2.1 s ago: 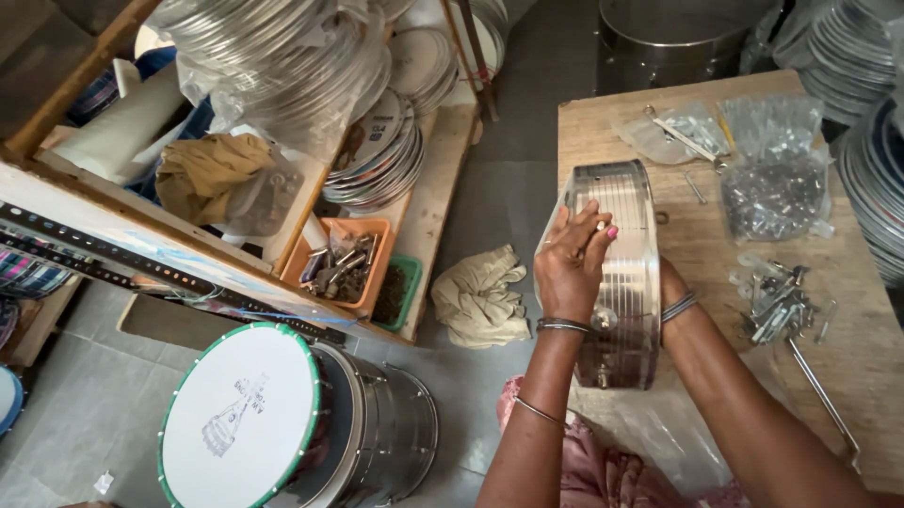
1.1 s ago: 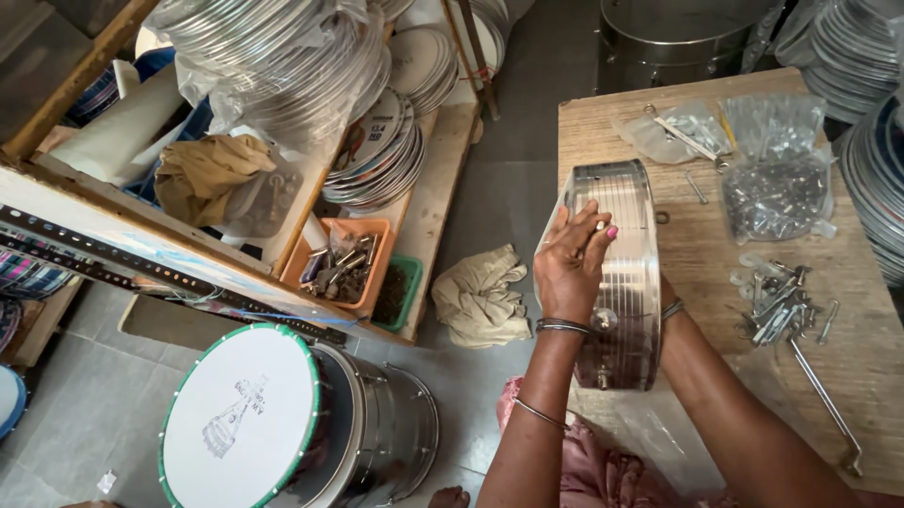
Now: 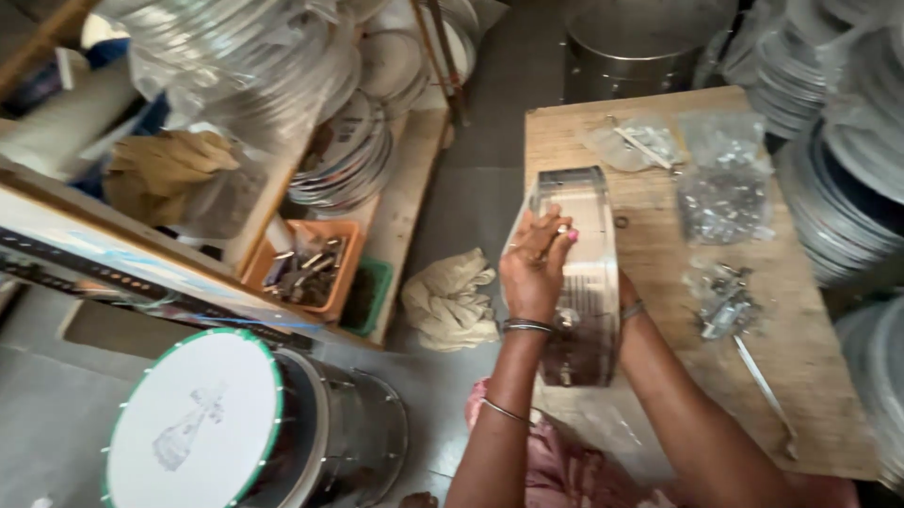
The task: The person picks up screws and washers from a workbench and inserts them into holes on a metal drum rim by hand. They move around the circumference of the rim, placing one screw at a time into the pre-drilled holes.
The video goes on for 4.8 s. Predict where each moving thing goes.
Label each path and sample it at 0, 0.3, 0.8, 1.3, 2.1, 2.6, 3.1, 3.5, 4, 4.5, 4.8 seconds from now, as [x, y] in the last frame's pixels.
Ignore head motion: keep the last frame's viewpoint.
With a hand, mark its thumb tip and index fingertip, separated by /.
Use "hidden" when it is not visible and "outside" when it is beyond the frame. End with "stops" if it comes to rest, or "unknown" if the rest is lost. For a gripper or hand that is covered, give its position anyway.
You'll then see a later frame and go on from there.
shiny metal drum shell: [576, 275] [580, 272] [537, 267] [580, 278] [578, 273] [557, 270] [563, 269] [561, 269] [561, 270] [548, 272] [563, 271]
left hand: [570, 234]/[563, 221] [575, 234]/[563, 215] [532, 227]/[525, 213] [572, 240]/[566, 225] [570, 234]/[564, 218] [556, 232]/[547, 214] [563, 233]/[557, 218] [561, 232]/[554, 220] [558, 234]/[552, 220] [552, 231]/[547, 219] [560, 232]/[554, 219]
right hand: [583, 249]/[562, 255] [604, 253]/[583, 258] [648, 250]/[623, 255] [581, 252]/[556, 256] [585, 233]/[559, 234] [558, 239]/[533, 240] [565, 240]/[541, 242] [558, 232]/[535, 236] [566, 231]/[546, 239] [557, 239]/[538, 244] [570, 235]/[551, 239]

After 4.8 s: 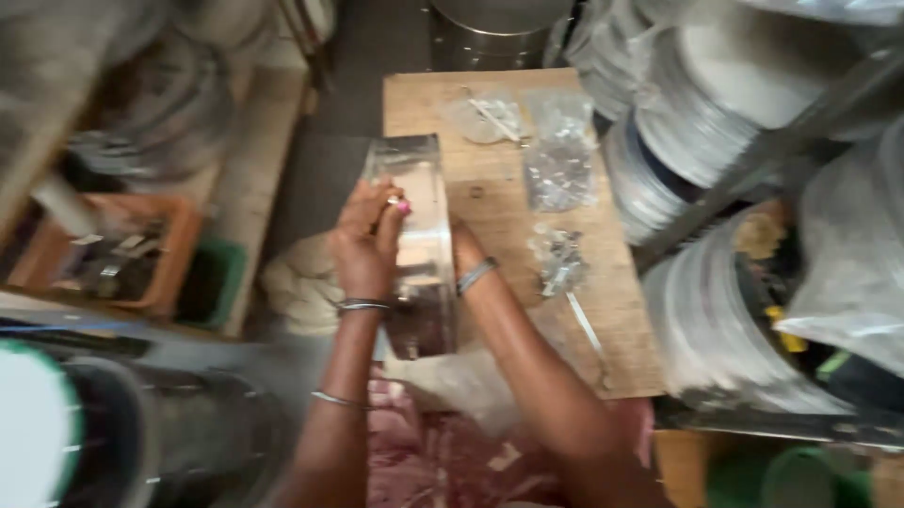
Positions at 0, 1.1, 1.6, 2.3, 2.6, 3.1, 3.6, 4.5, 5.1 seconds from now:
shiny metal drum shell: [412, 247] [428, 244] [428, 245] stops
left hand: [400, 206]/[395, 192] [419, 206]/[413, 190] [421, 207]/[413, 191] [422, 208]/[414, 193] stops
right hand: [425, 210]/[407, 215] [428, 201]/[411, 206] [430, 204]/[410, 210] [431, 215]/[412, 225] [435, 215]/[415, 224] [431, 215]/[413, 229] [434, 215]/[413, 228] [439, 221]/[420, 235] [448, 209]/[421, 218]

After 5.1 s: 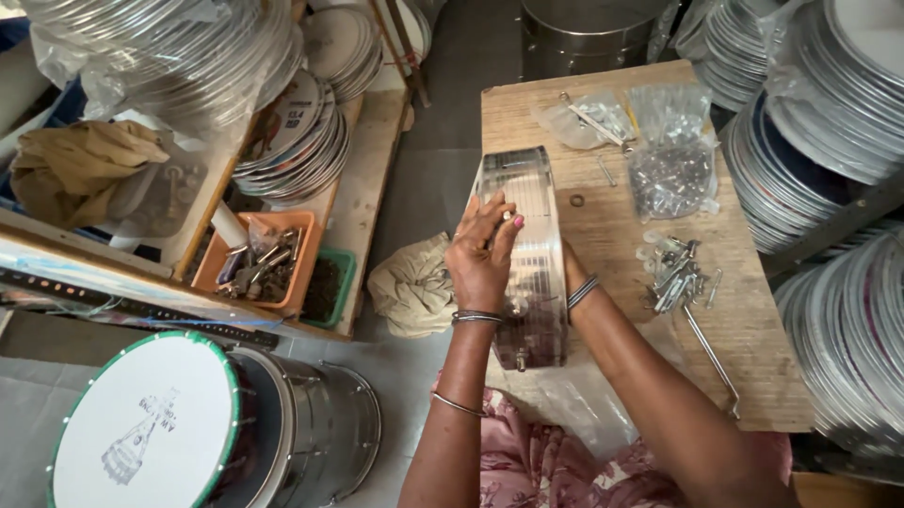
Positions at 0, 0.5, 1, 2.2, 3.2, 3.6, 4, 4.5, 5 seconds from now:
shiny metal drum shell: [521, 258] [521, 256] [523, 256] [517, 258] [499, 257] [489, 259] stops
left hand: [519, 221]/[509, 206] [517, 222]/[508, 206] [517, 222]/[509, 207] [512, 220]/[504, 206] [494, 222]/[487, 207] [484, 223]/[476, 208] [479, 219]/[474, 210] [484, 223]/[483, 213] [480, 227]/[478, 215]
right hand: [537, 215]/[510, 225] [547, 204]/[512, 207] [525, 220]/[501, 231] [521, 222]/[496, 233] [498, 214]/[476, 225] [490, 218]/[468, 225] [490, 221]/[469, 228] [497, 221]/[476, 227] [488, 222]/[468, 230]

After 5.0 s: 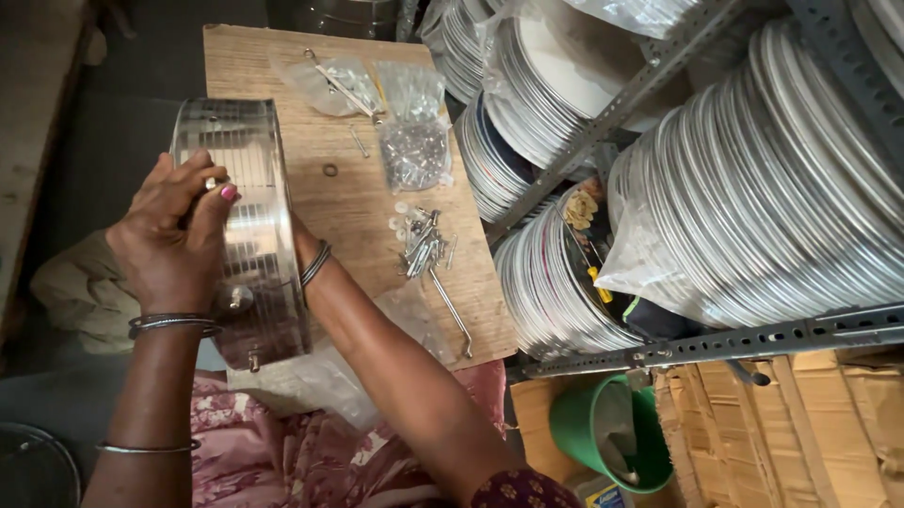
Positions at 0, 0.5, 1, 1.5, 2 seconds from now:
shiny metal drum shell: [243, 233] [249, 226] [270, 232] [266, 228] [278, 238]
left hand: [221, 191]/[217, 175] [237, 189]/[230, 174] [256, 197]/[259, 189] [249, 186]/[241, 168] [262, 202]/[257, 182]
right hand: [245, 187]/[217, 197] [253, 195]/[225, 200] [269, 215]/[239, 223] [261, 188]/[227, 198] [270, 191]/[232, 200]

